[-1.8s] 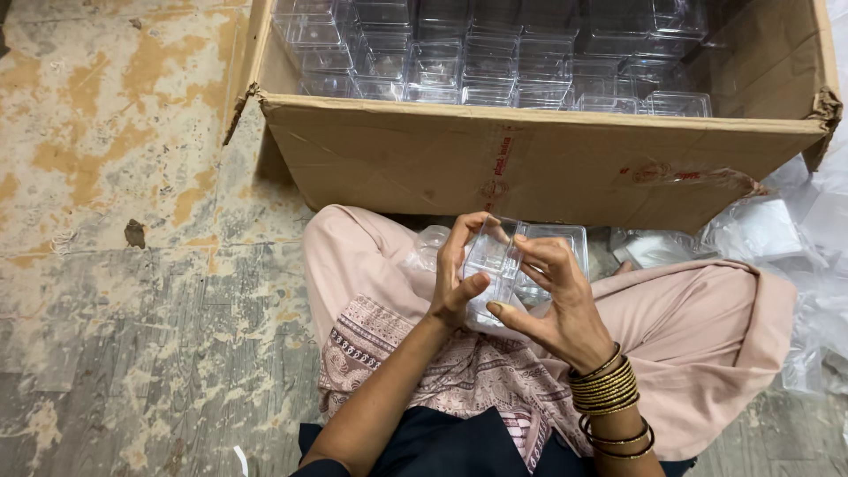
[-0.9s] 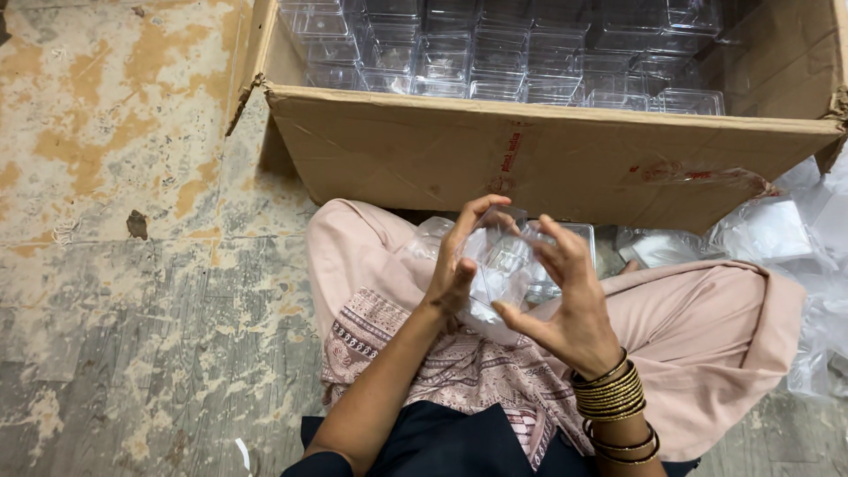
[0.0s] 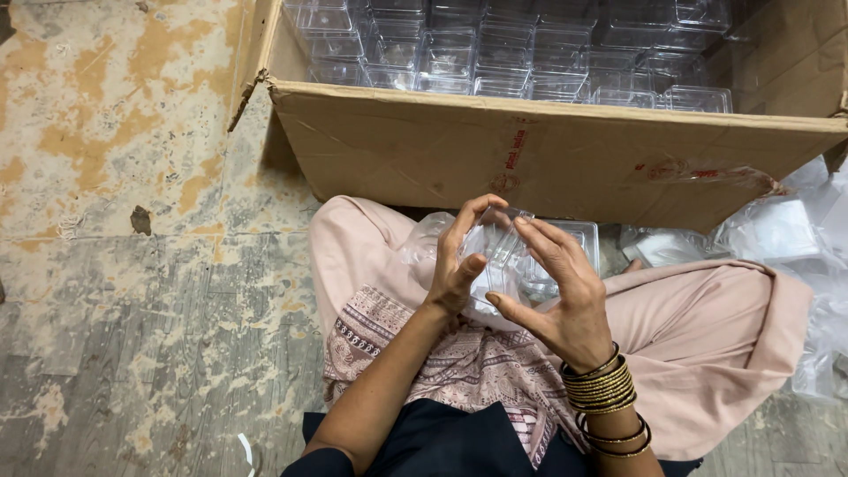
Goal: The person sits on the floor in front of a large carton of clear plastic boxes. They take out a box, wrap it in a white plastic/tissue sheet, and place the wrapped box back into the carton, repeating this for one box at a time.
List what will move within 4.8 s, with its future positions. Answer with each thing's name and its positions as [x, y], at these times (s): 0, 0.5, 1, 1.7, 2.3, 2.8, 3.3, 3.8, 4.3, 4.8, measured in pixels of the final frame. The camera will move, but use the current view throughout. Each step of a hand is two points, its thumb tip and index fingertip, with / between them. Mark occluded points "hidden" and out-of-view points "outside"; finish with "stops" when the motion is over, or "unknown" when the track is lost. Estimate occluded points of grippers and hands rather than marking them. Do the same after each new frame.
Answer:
bunch of thin plastic bags: [464, 281] [465, 283] [466, 283] [464, 282] [473, 305] [473, 282] [468, 281] [470, 282] [487, 294] [488, 290]
left hand: [479, 259]/[498, 204] [478, 250]/[500, 201] [482, 252]/[499, 201] [480, 245]/[498, 203] [476, 239]/[504, 197] [478, 238]/[508, 199] [472, 241]/[504, 204] [480, 239]/[505, 205] [454, 228]/[496, 189] [468, 226]/[487, 203]
right hand: [491, 296]/[520, 222] [491, 291]/[521, 218] [492, 288]/[520, 216] [490, 287]/[517, 216] [495, 306]/[527, 246] [498, 285]/[526, 211] [497, 288]/[523, 215] [498, 288]/[520, 217] [513, 267]/[536, 209] [510, 271]/[539, 216]

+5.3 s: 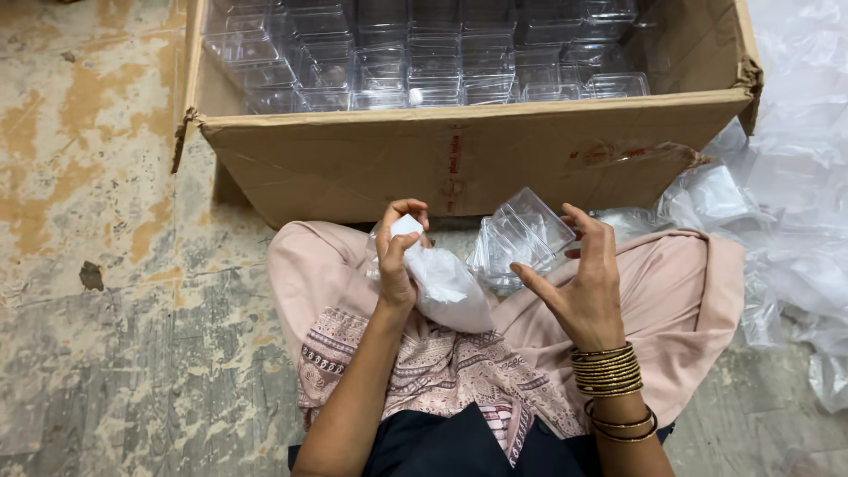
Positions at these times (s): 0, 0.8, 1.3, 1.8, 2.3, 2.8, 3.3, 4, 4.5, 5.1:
bunch of thin plastic bags: [443, 282] [512, 337] [513, 338] [514, 333] [506, 334] [503, 339] [499, 340] [506, 338] [500, 340] [508, 343]
left hand: [413, 236]/[420, 208] [492, 276]/[505, 281] [509, 293]/[510, 291] [506, 278]/[504, 285] [517, 280]/[494, 293] [520, 283]/[522, 281] [522, 290]/[517, 292] [513, 291]/[512, 282] [517, 280]/[513, 292] [521, 292]/[512, 292]
right hand: [516, 267]/[569, 206] [557, 278]/[554, 279] [560, 288]/[546, 286] [572, 281]/[561, 283] [553, 290]/[545, 294] [542, 291]/[538, 292] [542, 291]/[537, 295] [545, 289]/[539, 283] [528, 294]/[531, 289] [550, 284]/[545, 279]

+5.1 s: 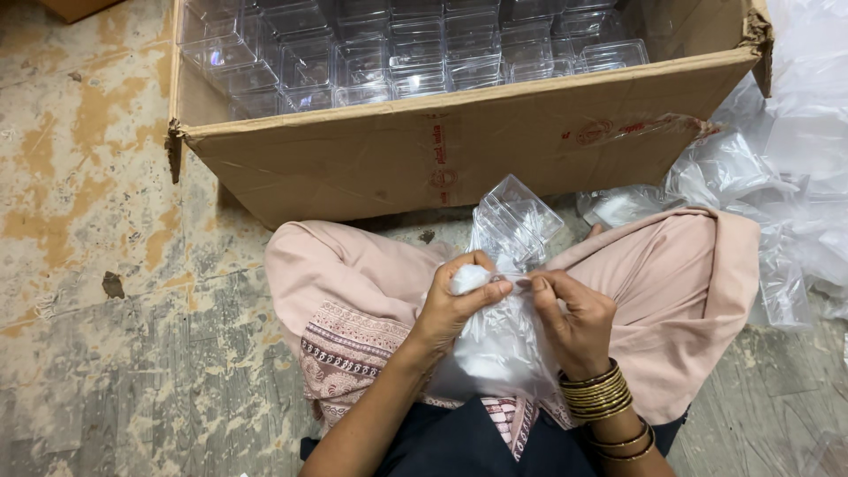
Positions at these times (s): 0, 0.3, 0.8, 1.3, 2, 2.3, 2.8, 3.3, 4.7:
clear plastic box: [517, 215] [517, 215] [517, 215] [517, 215] [492, 213] [482, 220] [489, 254] [822, 149] hidden
bunch of thin plastic bags: [494, 338] [492, 335] [493, 343] [474, 362] [449, 285] [439, 265] [452, 285] [494, 310] [479, 309]
thin clear plastic bag: hidden hidden hidden [532, 310] [489, 242] [476, 233] [485, 263] [828, 154] hidden
left hand: [506, 286]/[497, 285] [499, 272]/[487, 287] [503, 287]/[504, 291] [500, 326]/[509, 307] [464, 214]/[460, 180] [460, 192]/[462, 185] [471, 226]/[475, 220] [491, 233]/[505, 242] [492, 247]/[496, 251]
right hand: [536, 276]/[532, 270] [518, 283]/[518, 279] [528, 279]/[531, 276] [569, 274]/[551, 280] [537, 216]/[524, 170] [529, 197]/[510, 177] [525, 253]/[512, 232] outside [522, 254]/[516, 253]

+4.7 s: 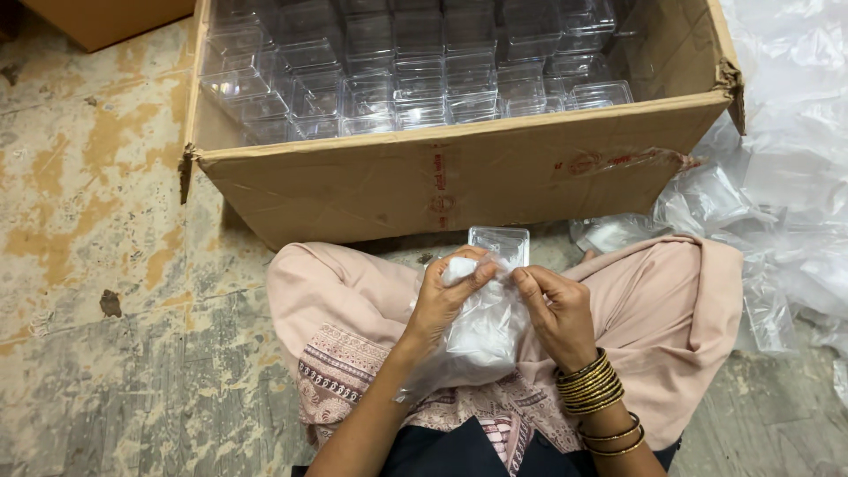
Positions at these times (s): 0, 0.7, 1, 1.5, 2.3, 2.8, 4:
clear plastic box: [500, 250] [500, 250] [501, 251] [498, 263] [488, 271] [726, 188] hidden
bunch of thin plastic bags: [477, 329] [454, 368] [441, 312] [459, 298] [464, 300] [478, 304] [477, 303]
thin clear plastic bag: hidden [537, 300] [499, 284] [488, 274] [485, 277] [728, 186] hidden
left hand: [489, 269]/[493, 272] [497, 306]/[498, 293] [492, 268]/[493, 214] [490, 240]/[492, 233] [474, 252]/[474, 243] [477, 233]/[481, 237] [486, 249]/[483, 254]
right hand: [518, 276]/[512, 275] [576, 278]/[574, 264] [530, 289]/[535, 264] [532, 270]/[537, 245] [522, 273]/[515, 246] outside [502, 261]/[500, 267]

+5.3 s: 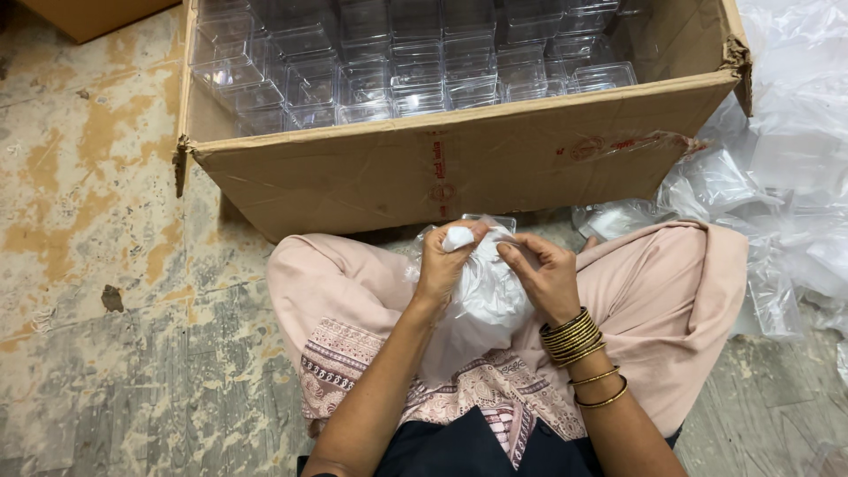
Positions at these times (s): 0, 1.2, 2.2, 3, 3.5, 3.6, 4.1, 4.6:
clear plastic box: [489, 238] [489, 238] [489, 238] [488, 265] [475, 302] [510, 318] hidden hidden
bunch of thin plastic bags: [480, 294] [480, 301] [453, 314] [461, 314] [449, 298] [465, 313] [486, 302] [477, 304]
thin clear plastic bag: hidden hidden [494, 270] [484, 273] [476, 302] [513, 310] hidden hidden
left hand: [484, 232]/[482, 240] [490, 238]/[485, 242] [473, 256]/[473, 211] [483, 230]/[480, 238] [495, 248]/[494, 248] [504, 247]/[503, 246] [493, 257]/[501, 230] [497, 242]/[494, 229]
right hand: [504, 249]/[501, 243] [509, 245]/[508, 241] [512, 274]/[525, 250] [523, 247]/[515, 237] [524, 263]/[520, 257] [548, 260]/[547, 259] outside [508, 249]/[522, 204]

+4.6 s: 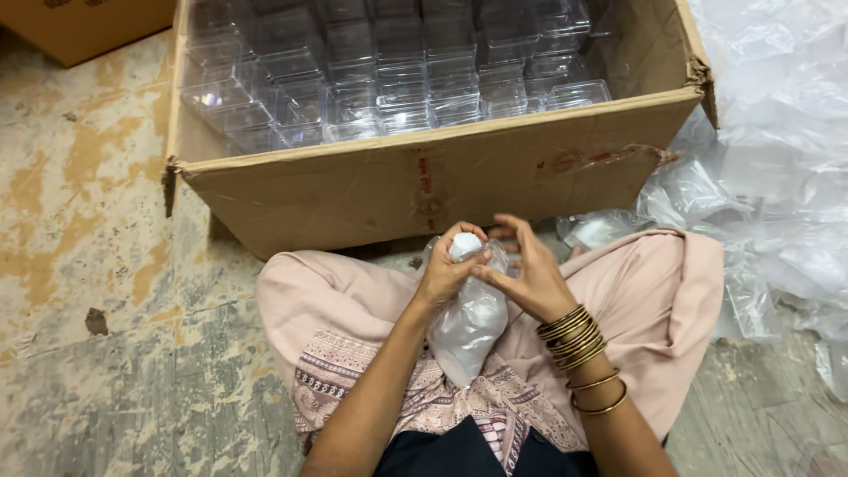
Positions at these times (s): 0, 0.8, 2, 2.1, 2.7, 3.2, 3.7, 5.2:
bunch of thin plastic bags: [466, 315] [464, 311] [432, 341] [436, 341] [440, 324] [446, 324] [445, 325] [377, 288]
thin clear plastic bag: hidden hidden [498, 284] [493, 288] [475, 275] [472, 277] [464, 278] hidden
left hand: [484, 253]/[480, 241] [477, 242]/[471, 251] [476, 287]/[479, 280] [471, 281]/[472, 270] [454, 255]/[449, 233] [461, 244]/[465, 255] [453, 238]/[464, 242] [424, 230]/[419, 230]
right hand: [494, 260]/[506, 216] [500, 244]/[496, 245] [519, 267]/[517, 255] [517, 272]/[516, 257] [499, 257]/[497, 241] [499, 264]/[491, 237] [491, 248]/[481, 240] outside

